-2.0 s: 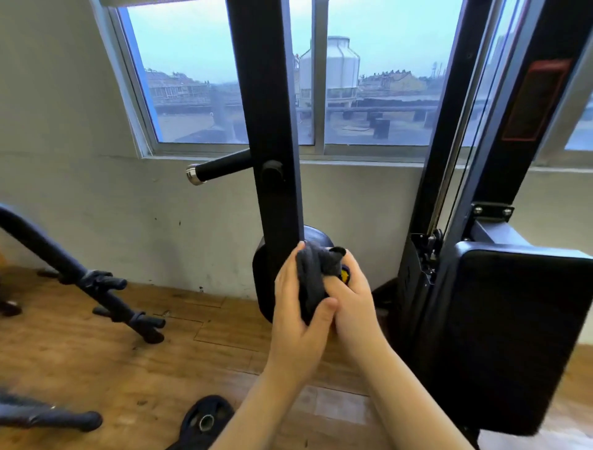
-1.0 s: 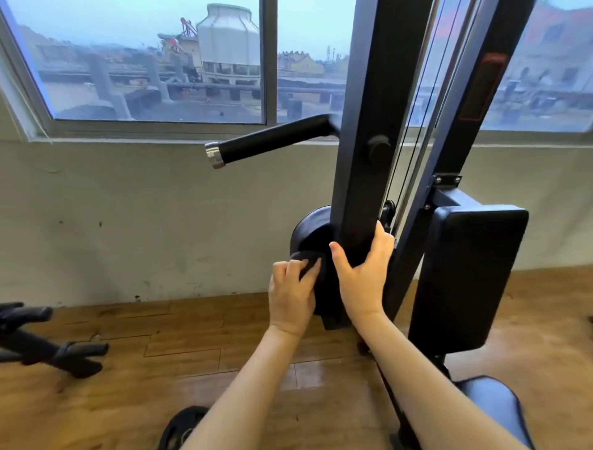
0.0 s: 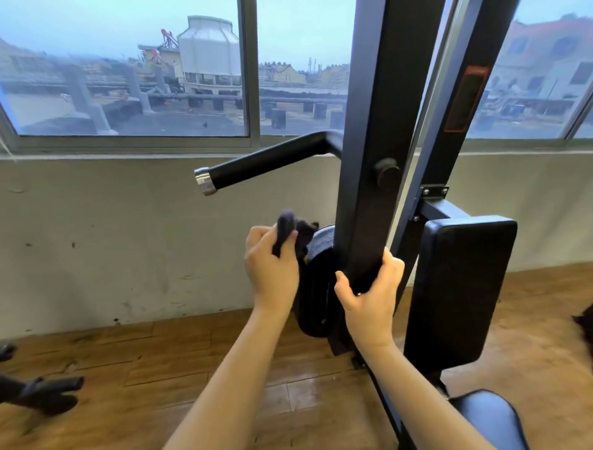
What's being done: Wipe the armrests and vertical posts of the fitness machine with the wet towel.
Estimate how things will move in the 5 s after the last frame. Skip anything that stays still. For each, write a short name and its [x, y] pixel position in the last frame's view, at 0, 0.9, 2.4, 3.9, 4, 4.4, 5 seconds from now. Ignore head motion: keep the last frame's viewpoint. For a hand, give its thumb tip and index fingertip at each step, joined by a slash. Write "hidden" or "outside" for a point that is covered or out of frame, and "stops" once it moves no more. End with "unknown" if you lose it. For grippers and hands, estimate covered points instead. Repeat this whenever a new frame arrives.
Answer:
dark gray towel: [293, 234] [292, 251] [323, 353] [329, 270] [327, 277] [321, 315] [275, 297]
left hand: [292, 233]/[296, 241] [293, 253]/[297, 245] [314, 334]/[323, 336] [329, 286]/[332, 270] [327, 295]/[332, 280] [310, 328]/[325, 309] [257, 298]/[269, 274]
right hand: [335, 270]/[370, 244] [337, 269]/[368, 244] [341, 270]/[373, 241] [344, 278]/[379, 244] [343, 285]/[378, 244] [341, 277]/[376, 245] [328, 290]/[366, 257]

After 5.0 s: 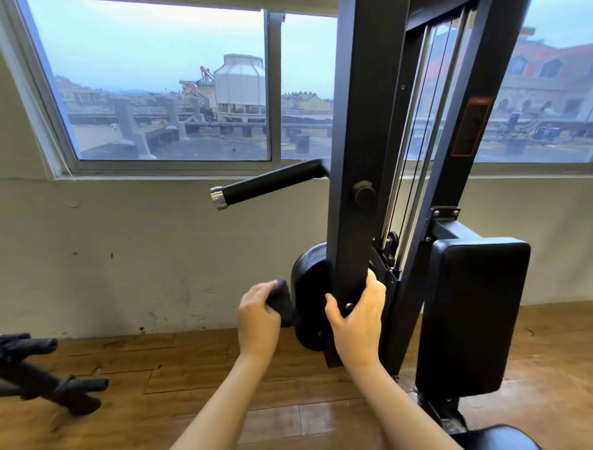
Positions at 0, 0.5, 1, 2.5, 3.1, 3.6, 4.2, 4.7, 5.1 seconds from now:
dark gray towel: [281, 301] [289, 285] [299, 269] [398, 259] [339, 261] [313, 269] [309, 269] [301, 258] [306, 252]
left hand: [265, 300]/[277, 279] [275, 281]/[289, 260] [289, 269]/[300, 254] [354, 267]/[328, 234] [329, 247]/[304, 231] [355, 271]/[318, 258] [344, 289]/[306, 265] [335, 271]/[288, 247] [318, 276]/[270, 249]
right hand: [327, 295]/[362, 266] [326, 294]/[360, 266] [317, 299]/[353, 269] [394, 252]/[400, 238] [335, 259]/[331, 249] [308, 276]/[303, 273] [313, 272]/[302, 261] [306, 268]/[297, 252] [303, 253]/[303, 243]

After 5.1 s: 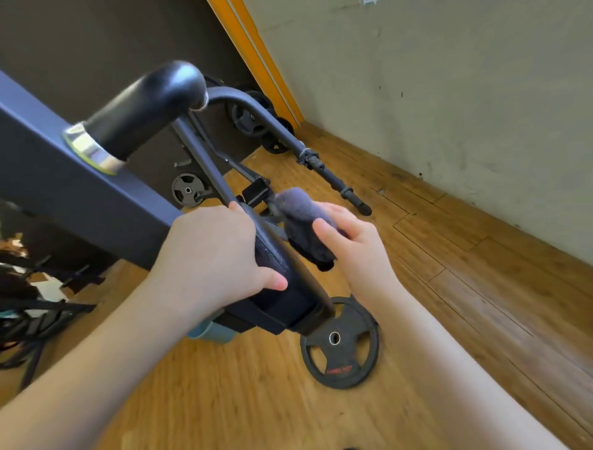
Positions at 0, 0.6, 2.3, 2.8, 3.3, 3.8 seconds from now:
dark gray towel: [303, 224] [288, 239] [317, 242] [315, 250] [309, 246] [286, 224]
left hand: [290, 268]/[239, 196] [307, 279]/[257, 186] [313, 282]/[248, 198] [315, 279]/[261, 183] [297, 266]/[243, 182] [292, 261]/[239, 182]
right hand: [310, 222]/[299, 207] [299, 251]/[283, 240] [319, 240]/[310, 237] [312, 236]/[306, 245] [306, 240]/[294, 223] [297, 230]/[291, 207]

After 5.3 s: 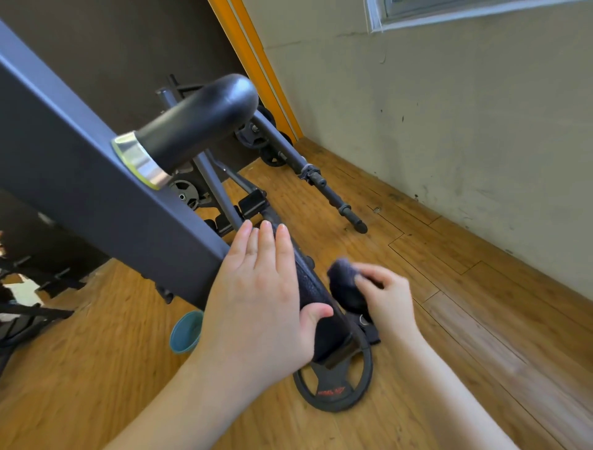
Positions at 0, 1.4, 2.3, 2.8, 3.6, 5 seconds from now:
dark gray towel: [347, 284] [429, 345] outside outside hidden hidden
left hand: [319, 312]/[263, 244] [343, 348]/[382, 321] outside outside unknown
right hand: [352, 275]/[341, 266] [439, 342]/[434, 325] outside outside unknown

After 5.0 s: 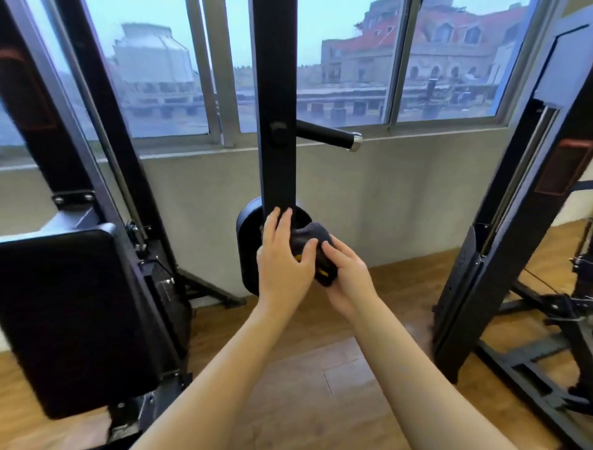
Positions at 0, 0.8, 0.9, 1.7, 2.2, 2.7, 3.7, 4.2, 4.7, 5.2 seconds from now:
dark gray towel: [315, 251] [308, 206] [311, 199] [287, 201] [287, 199] [291, 206] [312, 220] [318, 264] [314, 261] [330, 242]
left hand: [312, 236]/[288, 204] [288, 202]/[246, 184] [293, 199]/[259, 181] [285, 203]/[253, 181] [285, 203]/[253, 183] [283, 204]/[252, 184] [295, 214]/[272, 204] [304, 213]/[280, 204] [301, 212]/[273, 205] [299, 216]/[274, 203]
right hand: [324, 245]/[316, 233] [313, 216]/[305, 207] [316, 200]/[309, 189] [297, 209]/[288, 198] [299, 209]/[288, 198] [303, 207]/[285, 200] [319, 225]/[308, 219] [322, 267]/[308, 269] [319, 263]/[309, 258] [329, 236]/[326, 228]

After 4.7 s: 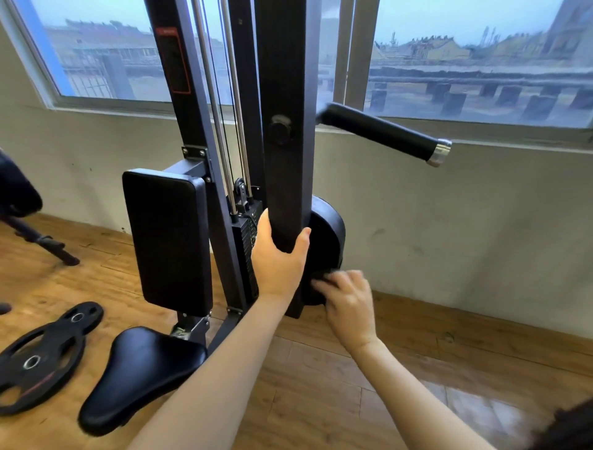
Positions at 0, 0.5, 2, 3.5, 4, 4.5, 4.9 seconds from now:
dark gray towel: [324, 282] [356, 269] [333, 285] [332, 304] [335, 282] [336, 263] [311, 212]
left hand: [306, 225]/[283, 206] [307, 228]/[283, 205] [301, 223]/[278, 206] [305, 226]/[278, 207] [299, 221]/[271, 204] [295, 222]/[268, 201] [312, 217]/[289, 182]
right hand: [331, 287]/[318, 277] [358, 262]/[358, 251] [332, 277]/[329, 270] [336, 301]/[330, 295] [344, 277]/[335, 267] [343, 263]/[332, 255] [319, 209]/[326, 188]

